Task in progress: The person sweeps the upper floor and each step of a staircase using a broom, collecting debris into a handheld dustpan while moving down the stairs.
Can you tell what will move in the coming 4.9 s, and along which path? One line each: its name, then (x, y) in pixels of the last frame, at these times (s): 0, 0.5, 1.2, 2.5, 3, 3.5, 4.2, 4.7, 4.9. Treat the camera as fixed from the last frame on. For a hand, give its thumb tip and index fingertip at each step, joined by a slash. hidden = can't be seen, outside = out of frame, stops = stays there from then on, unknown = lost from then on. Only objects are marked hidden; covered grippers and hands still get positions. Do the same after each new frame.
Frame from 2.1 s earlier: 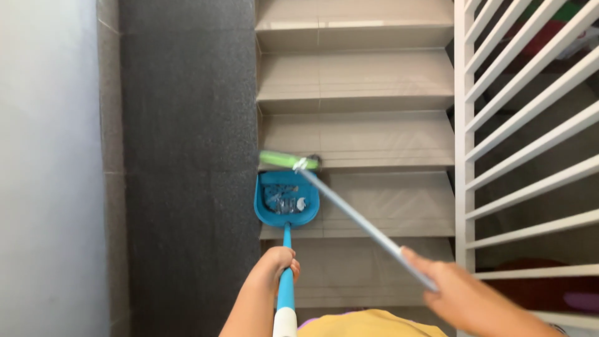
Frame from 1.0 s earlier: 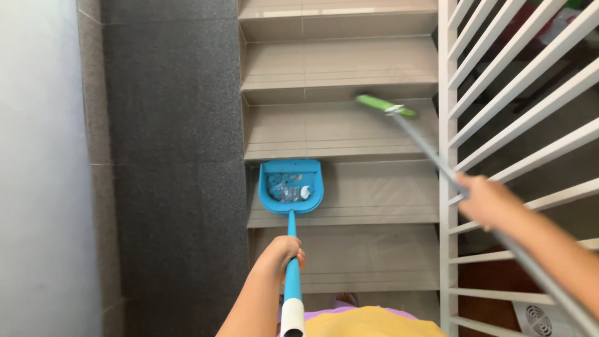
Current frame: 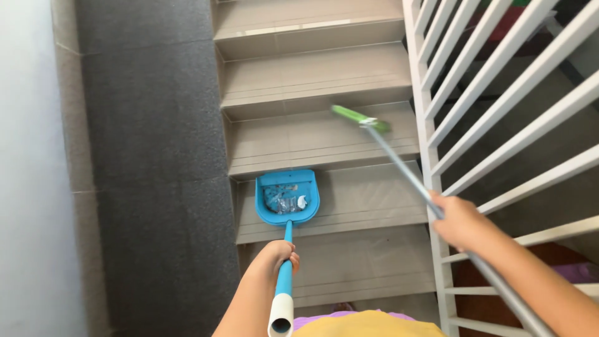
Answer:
broom with green head and grey handle: (412, 178) (326, 211) (329, 195) (326, 220) (356, 204) (414, 179) (385, 141) (329, 111) (322, 96)
blue long-handled dustpan: (288, 212) (288, 202) (284, 190) (246, 196) (255, 185) (265, 161) (246, 166) (264, 151) (262, 150)
left hand: (293, 246)/(295, 250) (290, 236)/(291, 239) (284, 222)/(285, 224) (238, 244)/(236, 251) (252, 228)/(252, 234) (274, 208)/(275, 216) (257, 215)/(259, 221) (267, 203)/(269, 208) (264, 196)/(266, 201)
right hand: (435, 225)/(429, 191) (373, 275)/(355, 233) (351, 259)/(351, 219) (341, 262)/(340, 232) (370, 245)/(369, 222) (432, 219)/(426, 193) (412, 177)/(404, 152) (354, 137)/(345, 119) (343, 121)/(336, 110)

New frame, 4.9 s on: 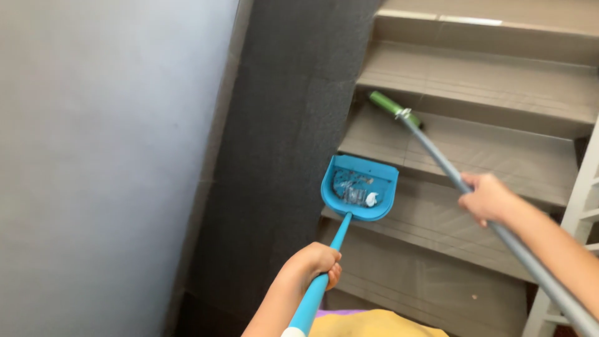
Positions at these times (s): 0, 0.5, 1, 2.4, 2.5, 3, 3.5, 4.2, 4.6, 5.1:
broom with green head and grey handle: (442, 161) (421, 174) (411, 183) (404, 182) (408, 204) (456, 177) (463, 192) (470, 196) (517, 176) (458, 197)
blue long-handled dustpan: (354, 203) (346, 207) (340, 202) (346, 189) (345, 191) (349, 186) (358, 184) (396, 179) (399, 174) (399, 173)
left hand: (339, 254)/(339, 262) (338, 250)/(340, 256) (337, 247)/(338, 255) (344, 222)/(348, 229) (342, 223)/(347, 231) (348, 220)/(350, 227) (358, 220)/(361, 229) (397, 210)/(398, 217) (400, 206)/(400, 212) (402, 203)/(401, 208)
right hand: (460, 201)/(453, 183) (459, 212)/(444, 185) (440, 229)/(431, 205) (446, 237)/(427, 201) (464, 273)/(441, 229) (479, 221)/(473, 193) (509, 268)/(498, 228) (498, 269)/(495, 230) (540, 238)/(540, 202) (490, 277)/(484, 238)

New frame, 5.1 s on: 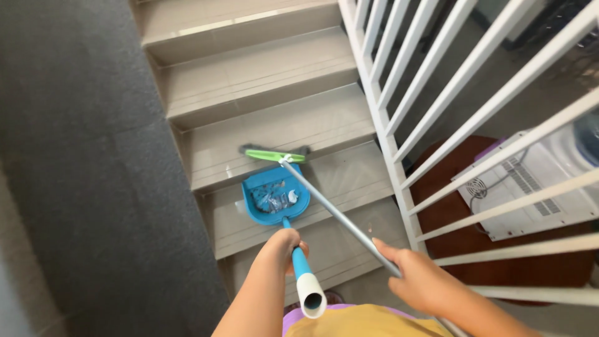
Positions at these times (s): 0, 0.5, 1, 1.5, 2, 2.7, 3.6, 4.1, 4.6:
broom with green head and grey handle: (341, 216) (346, 198) (377, 147) (336, 226) (362, 170) (340, 163) (308, 169) (319, 172) (325, 209)
blue long-handled dustpan: (281, 209) (283, 200) (285, 191) (281, 216) (281, 219) (280, 221) (278, 217) (278, 226) (273, 225)
left hand: (300, 236)/(302, 242) (301, 233)/(302, 239) (301, 227)/(303, 231) (290, 240)/(292, 244) (291, 251)/(293, 254) (293, 253)/(295, 256) (295, 253)/(296, 259) (292, 255)/(295, 259) (298, 252)/(301, 257)
right hand: (401, 282)/(378, 242) (386, 252)/(373, 217) (413, 200)/(404, 167) (398, 284)/(369, 242) (397, 210)/(382, 178) (374, 193)/(357, 167) (347, 200)/(326, 175) (374, 211)/(347, 180) (397, 252)/(360, 217)

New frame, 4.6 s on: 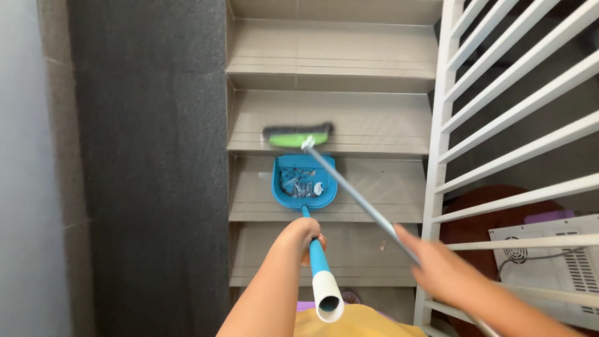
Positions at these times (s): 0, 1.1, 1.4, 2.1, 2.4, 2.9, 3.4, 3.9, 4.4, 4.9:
broom with green head and grey handle: (361, 200) (365, 173) (358, 200) (395, 165) (400, 189) (416, 192) (430, 207) (425, 177) (399, 177) (392, 152)
blue long-handled dustpan: (304, 198) (305, 198) (303, 196) (331, 183) (338, 184) (351, 179) (350, 190) (351, 188) (335, 191) (325, 190)
left hand: (319, 231)/(321, 236) (326, 227)/(326, 232) (328, 225)/(328, 230) (347, 225)/(347, 231) (349, 223)/(348, 229) (354, 218)/(352, 223) (346, 217)/(344, 222) (343, 222)/(338, 225) (333, 225)/(334, 230) (325, 222)/(326, 227)
right hand: (422, 267)/(395, 221) (403, 228)/(388, 192) (409, 272)/(387, 227) (425, 226)/(418, 191) (448, 269)/(436, 226) (438, 260)/(435, 220) (448, 279)/(448, 243) (452, 252)/(448, 209) (438, 234)/(423, 198) (419, 203)/(408, 171)

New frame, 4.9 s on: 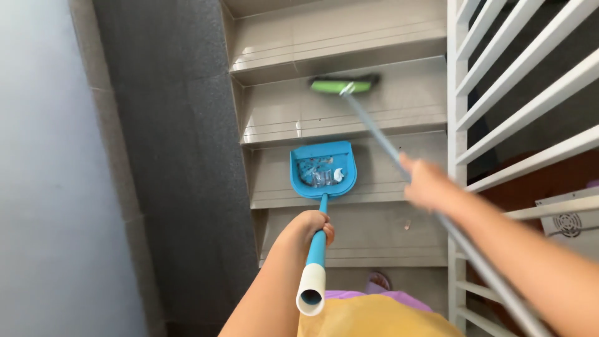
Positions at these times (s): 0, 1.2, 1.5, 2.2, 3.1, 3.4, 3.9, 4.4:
broom with green head and grey handle: (382, 139) (328, 118) (308, 113) (372, 111) (476, 134) (469, 137) (415, 159) (442, 143)
blue long-handled dustpan: (324, 185) (297, 131) (291, 121) (297, 124) (309, 178) (327, 189) (327, 196) (330, 200)
left hand: (328, 218)/(328, 223) (298, 156)/(298, 159) (299, 153)/(297, 155) (311, 158)/(311, 161) (319, 223)/(321, 226) (330, 233)/(328, 237) (331, 237)/(330, 242) (335, 238)/(334, 240)
right hand: (415, 189)/(403, 156) (350, 187)/(353, 147) (328, 175)/(327, 142) (396, 166)/(392, 132) (535, 206)/(516, 161) (512, 188)/(498, 153) (441, 199)/(434, 171) (468, 184)/(461, 154)

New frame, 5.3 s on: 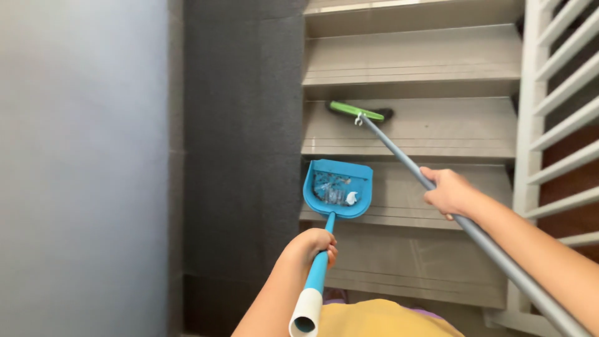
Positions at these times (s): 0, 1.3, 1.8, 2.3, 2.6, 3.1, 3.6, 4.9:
broom with green head and grey handle: (402, 157) (386, 184) (477, 169) (370, 190) (392, 170) (364, 197) (373, 173) (397, 186)
blue long-handled dustpan: (335, 203) (321, 198) (319, 192) (316, 200) (318, 199) (316, 198) (318, 200) (331, 186)
left hand: (334, 242)/(334, 244) (320, 234)/(320, 237) (321, 229)/(319, 232) (322, 226)/(319, 227) (322, 226)/(319, 227) (322, 222)/(319, 223) (326, 227)/(322, 229) (341, 214)/(338, 214)
right hand: (430, 198)/(423, 168) (437, 240)/(416, 201) (491, 218)/(492, 189) (401, 249)/(395, 210) (419, 225)/(414, 187) (408, 260)/(389, 217) (398, 218)/(386, 183) (435, 247)/(423, 210)

